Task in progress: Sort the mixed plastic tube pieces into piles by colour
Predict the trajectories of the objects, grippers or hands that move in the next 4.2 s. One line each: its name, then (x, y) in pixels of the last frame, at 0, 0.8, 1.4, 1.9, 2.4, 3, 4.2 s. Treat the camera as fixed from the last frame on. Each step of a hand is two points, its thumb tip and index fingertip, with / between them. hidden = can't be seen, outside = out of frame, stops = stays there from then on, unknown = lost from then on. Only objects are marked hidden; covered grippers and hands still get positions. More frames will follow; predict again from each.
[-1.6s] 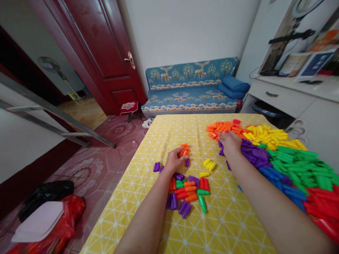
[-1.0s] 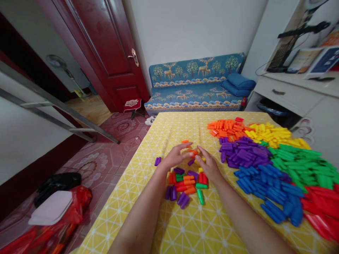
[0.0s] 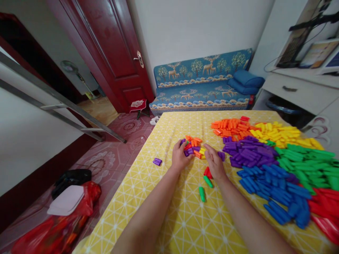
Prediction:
green double tube: (186, 143) (185, 142) (185, 142) (185, 142) (185, 142) (185, 142) (180, 143)
purple double tube: (157, 162) (157, 162) (157, 162) (157, 162) (157, 162) (157, 162) (177, 144)
purple double tube: (186, 178) (188, 154) (196, 154) (199, 154) hidden hidden hidden
purple double tube: hidden hidden (187, 155) (189, 156) (202, 158) stops
yellow double tube: (202, 152) (196, 157) (203, 158) (206, 158) (211, 159) stops
left hand: (194, 156)/(188, 143) (192, 157)/(193, 149) (193, 160)/(195, 150) (195, 161)/(195, 153) (193, 158)/(195, 157) (194, 160)/(197, 153) (181, 146)/(181, 142)
right hand: (206, 152)/(204, 145) (191, 161)/(193, 146) (194, 157)/(194, 150) (200, 156)/(198, 150) (254, 145)/(240, 140) (209, 150)/(207, 145) (189, 169)/(182, 159)

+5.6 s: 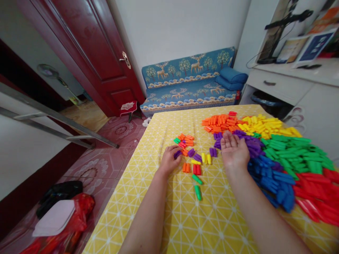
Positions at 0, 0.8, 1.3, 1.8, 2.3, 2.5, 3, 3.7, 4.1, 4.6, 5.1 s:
purple double tube: (177, 154) (179, 156) (180, 155) (179, 154) (179, 153) (179, 153) (179, 153) (177, 155) (176, 162) (173, 156) (180, 161)
purple double tube: (198, 157) (189, 158) (187, 161) (195, 150) (224, 145) hidden hidden hidden hidden hidden hidden
left hand: (180, 156)/(183, 149) (184, 157)/(186, 149) (183, 158)/(187, 151) (182, 157)/(185, 150) (182, 156)/(185, 150) (182, 156)/(185, 150) (182, 156)/(184, 150) (187, 156)/(184, 146) (182, 150)/(182, 147) (165, 141)/(179, 140) (176, 145)/(188, 144)
right hand: (242, 138)/(235, 137) (190, 164)/(187, 151) (186, 164)/(185, 154) (191, 152)/(192, 148) (233, 141)/(228, 139) (242, 140)/(235, 137) unknown

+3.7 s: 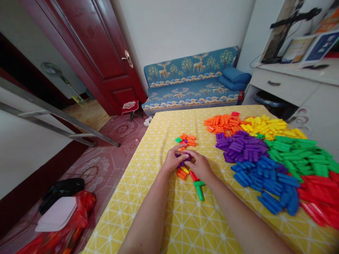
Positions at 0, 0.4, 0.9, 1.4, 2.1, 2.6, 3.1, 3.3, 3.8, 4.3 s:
green double tube: (179, 140) (179, 140) (179, 140) (179, 140) (179, 140) (179, 140) (179, 140) (179, 140) (180, 147) (181, 155)
purple double tube: (179, 155) (178, 161) (174, 155) (182, 160) (235, 145) hidden hidden hidden hidden hidden
left hand: (189, 156)/(186, 146) (184, 150)/(184, 147) (167, 140)/(181, 140) (178, 145)/(190, 144) (181, 147)/(184, 144) (181, 147)/(184, 144) (172, 144)/(175, 145) (174, 144)/(172, 140) (199, 149)/(196, 139) (190, 160)/(189, 146)
right hand: (187, 161)/(183, 151) (224, 139)/(226, 138) (198, 145)/(196, 141) (183, 164)/(179, 155) (239, 138)/(238, 135) (254, 140)/(249, 132) (203, 147)/(203, 144) (198, 152)/(197, 149) (201, 150)/(199, 148) (195, 157)/(189, 150)

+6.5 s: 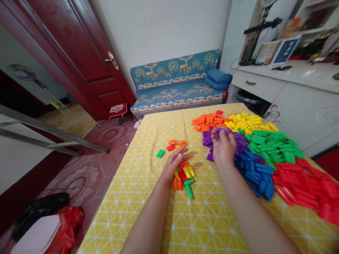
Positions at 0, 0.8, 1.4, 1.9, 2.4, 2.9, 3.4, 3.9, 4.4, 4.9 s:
green single tube: (190, 191) (190, 191) (190, 191) (190, 191) (190, 191) (192, 189) (179, 155) (183, 153) (187, 150) (185, 150)
green single tube: (189, 182) (189, 182) (189, 182) (189, 182) (189, 182) (187, 180) (181, 166) (177, 155) hidden hidden
purple single tube: (216, 134) (237, 137) hidden hidden hidden hidden hidden hidden hidden hidden
yellow double tube: (189, 171) (189, 171) (190, 173) (181, 164) (172, 157) (165, 152) (165, 152) (165, 152) (165, 152) hidden
left hand: (182, 154)/(186, 147) (183, 155)/(188, 150) (194, 170)/(196, 160) (181, 159)/(186, 156) (198, 195)/(202, 175) (193, 192)/(198, 185) (182, 156)/(182, 151) (180, 156)/(179, 149) (181, 156)/(183, 154) (179, 156)/(179, 151)
right hand: (221, 132)/(222, 132) (253, 134)/(244, 131) (232, 126)/(213, 127) (189, 147)/(184, 150) (194, 144)/(188, 148) (192, 144)/(186, 149) (183, 152)/(179, 150) (181, 155)/(180, 151) (187, 147)/(188, 151) (187, 148)/(188, 149)

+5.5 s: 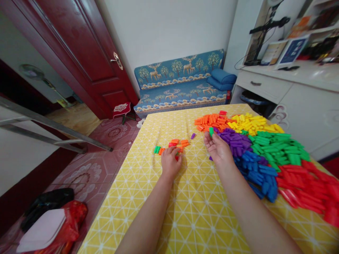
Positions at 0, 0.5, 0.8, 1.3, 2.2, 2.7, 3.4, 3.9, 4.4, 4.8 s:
green single tube: (211, 131) (251, 133) hidden hidden hidden hidden hidden hidden hidden hidden
green double tube: (157, 150) (157, 150) (157, 150) (159, 148) (172, 146) (174, 145) (177, 143) stops
red double tube: (173, 145) (173, 145) (173, 145) (173, 145) (173, 145) (174, 152) (198, 138) (307, 172) hidden hidden
left hand: (180, 155)/(181, 149) (181, 155)/(181, 150) (181, 154)/(181, 150) (166, 148)/(158, 143) (177, 152)/(174, 142) (175, 152)/(174, 143) (179, 154)/(179, 148) stops
right hand: (212, 135)/(213, 133) (249, 138)/(252, 132) (260, 134)/(256, 128) (187, 141)/(191, 136) (188, 150)/(187, 148) (180, 160)/(178, 154) (204, 142)/(203, 136) (305, 177)/(301, 170) (210, 167)/(203, 163) (185, 161)/(179, 156)

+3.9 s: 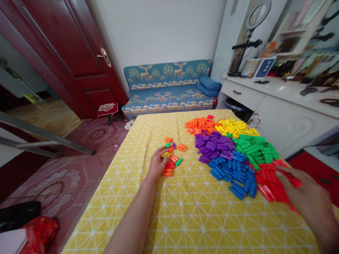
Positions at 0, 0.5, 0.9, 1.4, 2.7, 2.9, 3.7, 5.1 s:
green double tube: (168, 145) (168, 145) (168, 145) (168, 145) (168, 145) (168, 145) (168, 145) (173, 157)
red double tube: (170, 165) (170, 165) (170, 165) (170, 165) (177, 160) (185, 157) (287, 171) hidden
orange double tube: (167, 172) (167, 172) (167, 172) (167, 172) (177, 163) (177, 165) stops
right hand: (278, 174)/(274, 168) (200, 168)/(194, 165) (176, 163)/(170, 158) (183, 152)/(177, 146) (176, 162)/(175, 154) (185, 157)/(181, 149) (275, 164)/(274, 157) (180, 158)/(174, 152)

